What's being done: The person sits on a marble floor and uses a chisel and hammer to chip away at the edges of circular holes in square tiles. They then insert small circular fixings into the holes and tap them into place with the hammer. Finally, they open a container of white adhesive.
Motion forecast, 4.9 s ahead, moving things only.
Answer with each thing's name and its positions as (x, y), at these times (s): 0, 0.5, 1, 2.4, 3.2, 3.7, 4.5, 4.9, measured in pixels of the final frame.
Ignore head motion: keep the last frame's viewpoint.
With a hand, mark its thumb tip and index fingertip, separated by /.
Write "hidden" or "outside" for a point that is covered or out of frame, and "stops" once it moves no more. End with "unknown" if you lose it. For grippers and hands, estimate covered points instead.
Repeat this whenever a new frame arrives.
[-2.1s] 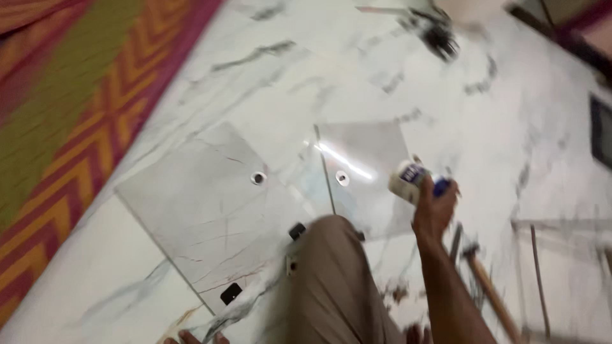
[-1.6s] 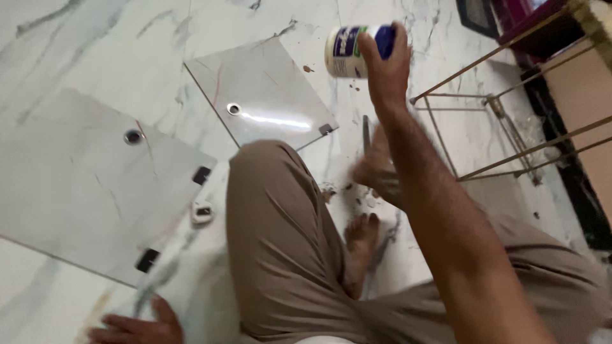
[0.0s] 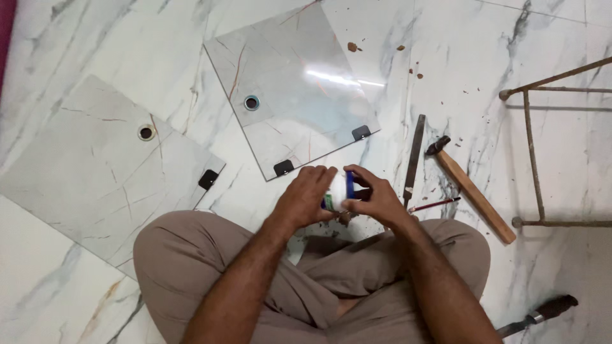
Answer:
white adhesive jar: (335, 190) (336, 183) (335, 180) (357, 213) stops
round blue lid: (349, 185) (371, 165) (394, 197) stops
grey square tile with hole and hinges: (292, 91) (292, 91) (292, 91) (307, 130) (319, 117) stops
small metal ring fixing: (251, 102) (251, 102) (251, 102) (251, 102) (269, 123) (280, 135) (262, 108) (295, 140)
left hand: (335, 217)/(335, 168) (339, 208)/(330, 158) (320, 199)/(312, 165) (282, 176)/(259, 168) (300, 150)/(276, 131) (289, 143)/(277, 132) (264, 105)/(262, 103) (295, 130)/(298, 128)
right hand: (349, 202)/(349, 167) (354, 172)/(375, 150) (357, 174)/(350, 168) (364, 143)/(374, 140) (327, 178)/(342, 156) (327, 186)/(346, 154) (327, 192)/(347, 157) (364, 165)/(369, 155)

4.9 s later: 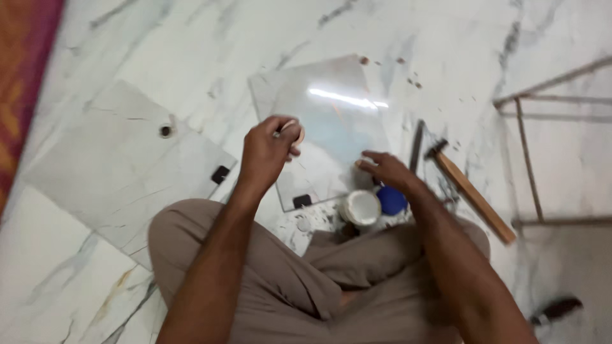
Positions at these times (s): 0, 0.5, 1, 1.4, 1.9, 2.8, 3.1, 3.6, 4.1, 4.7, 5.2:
white adhesive jar: (361, 208) (348, 206) (347, 186) (347, 186) (347, 186) (347, 186) (329, 186) (340, 176) (335, 172) (340, 172) (343, 172)
small metal ring fixing: (294, 133) (346, 159) (351, 160) (345, 167) (367, 177) hidden hidden hidden hidden hidden hidden
left hand: (294, 127)/(297, 126) (316, 167)/(315, 171) (313, 169)/(316, 165) (313, 172)/(314, 174) (315, 175)/(313, 178) (313, 182)/(316, 178) (324, 213)/(317, 161) (337, 192)/(333, 156) (331, 185)/(330, 155) (319, 177)/(347, 171) (320, 175)/(358, 176)
right hand: (359, 167)/(364, 158) (342, 221)/(358, 181) (348, 190)/(375, 157) (374, 200)/(373, 199) (348, 229)/(350, 230) (378, 207)/(377, 208) (380, 193)/(379, 190) (366, 185)/(367, 159) (330, 218)/(337, 215) (325, 221)/(324, 199) (319, 211)/(323, 194)

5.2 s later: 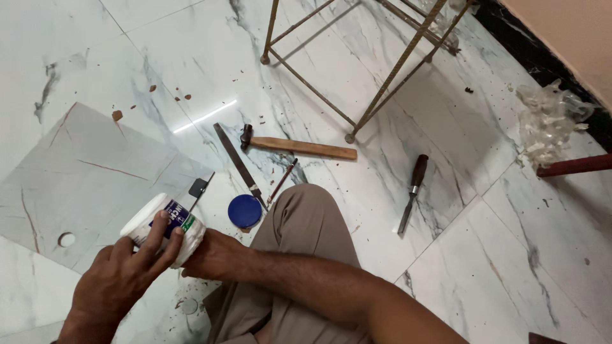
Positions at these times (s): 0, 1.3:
white adhesive jar: (164, 230) (142, 246)
left hand: (145, 253)/(181, 222) (132, 245)/(113, 228)
right hand: (185, 275)/(176, 256) (154, 272)/(137, 230)

